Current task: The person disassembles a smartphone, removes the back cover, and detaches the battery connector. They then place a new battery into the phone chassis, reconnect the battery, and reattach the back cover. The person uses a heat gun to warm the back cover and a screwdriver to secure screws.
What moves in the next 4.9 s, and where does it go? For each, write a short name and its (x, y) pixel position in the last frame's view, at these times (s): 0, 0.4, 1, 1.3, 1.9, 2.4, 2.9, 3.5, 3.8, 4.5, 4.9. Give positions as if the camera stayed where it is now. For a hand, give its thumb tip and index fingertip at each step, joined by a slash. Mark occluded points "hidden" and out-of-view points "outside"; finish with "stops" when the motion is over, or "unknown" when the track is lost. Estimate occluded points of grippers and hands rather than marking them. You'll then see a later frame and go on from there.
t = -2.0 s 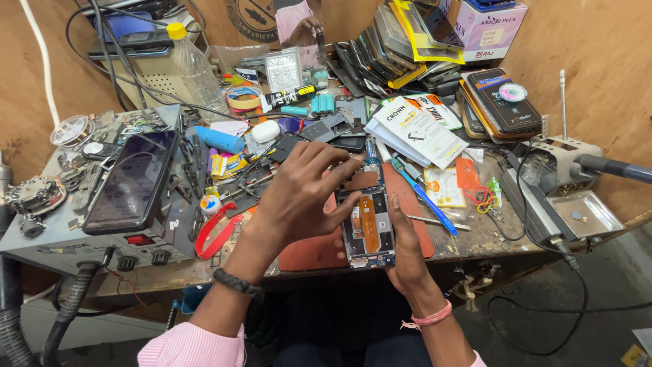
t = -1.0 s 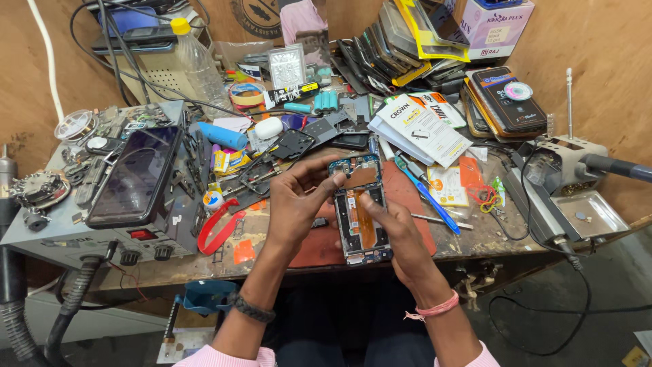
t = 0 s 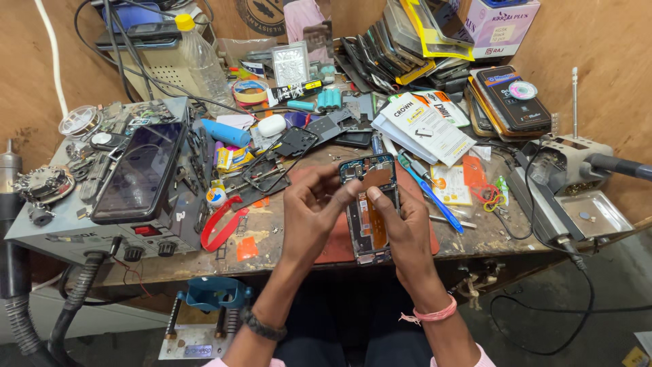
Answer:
left hand: (355, 188)/(352, 169) (361, 196)/(359, 181) (356, 192)/(357, 181) (352, 183)/(353, 172) (354, 184)/(352, 171) (355, 186)/(355, 174) (355, 188)/(353, 172) (355, 194)/(352, 172) (356, 196)/(352, 173) (355, 198)/(349, 192) (359, 192)/(352, 189)

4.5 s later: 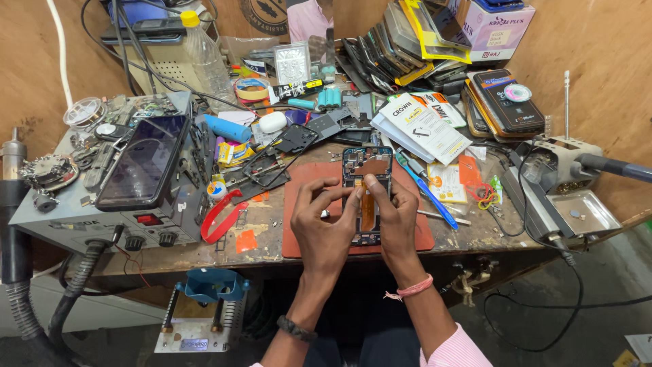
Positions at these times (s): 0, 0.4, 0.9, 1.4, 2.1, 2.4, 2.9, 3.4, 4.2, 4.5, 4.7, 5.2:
left hand: (357, 194)/(352, 188) (361, 188)/(354, 185) (360, 184)/(338, 175) (358, 179)/(353, 165) (359, 179)/(355, 168) (358, 180)/(358, 172) (363, 185)/(359, 174) (365, 181)/(360, 174) (364, 182)/(362, 171) (364, 170)/(363, 170) (363, 171)/(364, 168) (344, 161)/(353, 157)

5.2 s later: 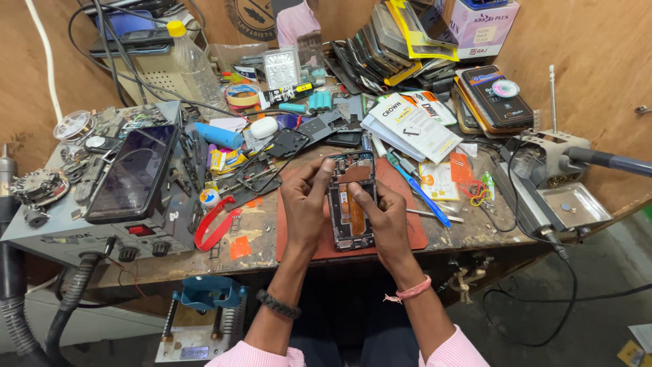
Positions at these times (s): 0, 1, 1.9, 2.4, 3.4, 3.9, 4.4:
opened smartphone chassis: (352, 202) (349, 207) (362, 217) (352, 212) (348, 206) (350, 210) (351, 211)
left hand: (329, 166)/(339, 161) (335, 170)/(340, 162) (338, 161)/(339, 186) (335, 168)/(342, 166) (331, 164)/(338, 166) (344, 173)/(344, 174) (347, 175)/(330, 151)
right hand: (355, 187)/(346, 188) (351, 181)/(344, 178) (368, 185)/(345, 193) (357, 208)/(342, 208) (377, 191)/(346, 194) (366, 195)/(347, 203) (370, 194)/(349, 201)

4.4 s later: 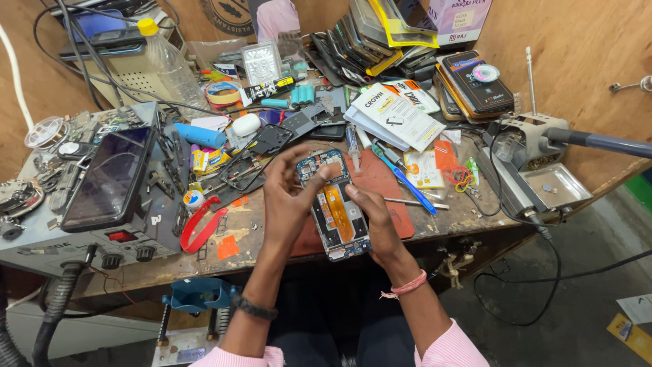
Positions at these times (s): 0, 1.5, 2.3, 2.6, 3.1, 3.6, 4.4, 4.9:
opened smartphone chassis: (334, 206) (336, 215) (331, 196) (327, 193) (328, 202) (336, 214) (340, 204) (334, 204)
bunch of white Crown packets: (395, 117) (395, 117) (395, 117) (402, 113) (414, 104) (405, 111) stops
left hand: (328, 169)/(310, 147) (328, 178)/(327, 162) (412, 155)/(412, 148) (418, 152)/(426, 142) (405, 146)/(420, 122) (324, 97)/(334, 85) (237, 130)/(226, 116) (256, 132)/(226, 117)
right hand: (353, 188)/(332, 195) (349, 180)/(327, 188) (340, 203)/(342, 184) (340, 202)/(343, 184) (342, 190)/(332, 191) (347, 179)/(328, 190) (356, 171)/(339, 175) (351, 171)/(332, 179)

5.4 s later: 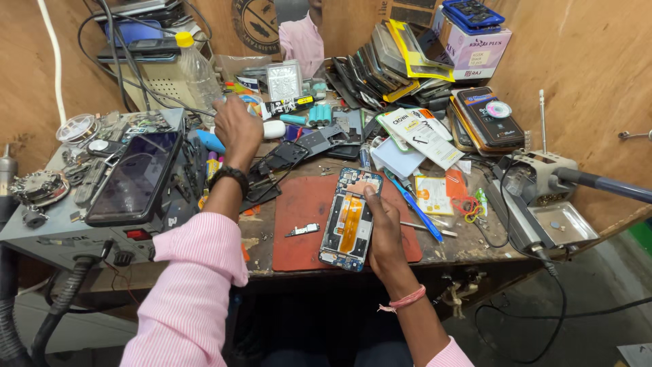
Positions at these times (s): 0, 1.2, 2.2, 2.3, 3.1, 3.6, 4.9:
opened smartphone chassis: (350, 219) (349, 199) (348, 203) (347, 203) (362, 196) (344, 198) (338, 201)
yellow-edged phone battery: hidden (306, 194) (345, 209) (345, 209) (360, 202) (343, 208) (338, 212)
left hand: (248, 114)/(240, 107) (292, 187)/(292, 178) (335, 203)/(328, 191) (336, 202)/(328, 190) (271, 177)/(270, 175) (335, 209)/(326, 190) (324, 192)/(318, 179)
right hand: (370, 190)/(349, 196) (363, 179)/(351, 179) (368, 181)/(349, 174) (368, 181)/(350, 173) (377, 184)/(363, 170) (356, 189)/(346, 174) (344, 199)/(340, 177)

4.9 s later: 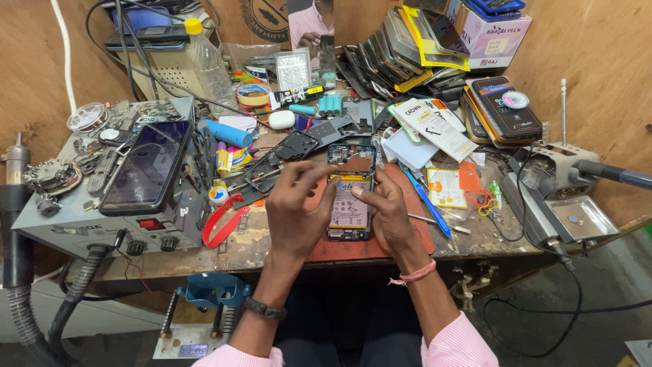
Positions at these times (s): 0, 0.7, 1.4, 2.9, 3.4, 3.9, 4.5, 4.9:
left hand: (337, 182)/(331, 169) (344, 180)/(339, 170) stops
right hand: (356, 190)/(352, 167) (351, 194)/(349, 172) (352, 196)/(347, 177) (350, 199)/(345, 178) (350, 200)/(345, 179) (349, 201)/(345, 179) (352, 200)/(345, 177) (372, 185)/(354, 172)

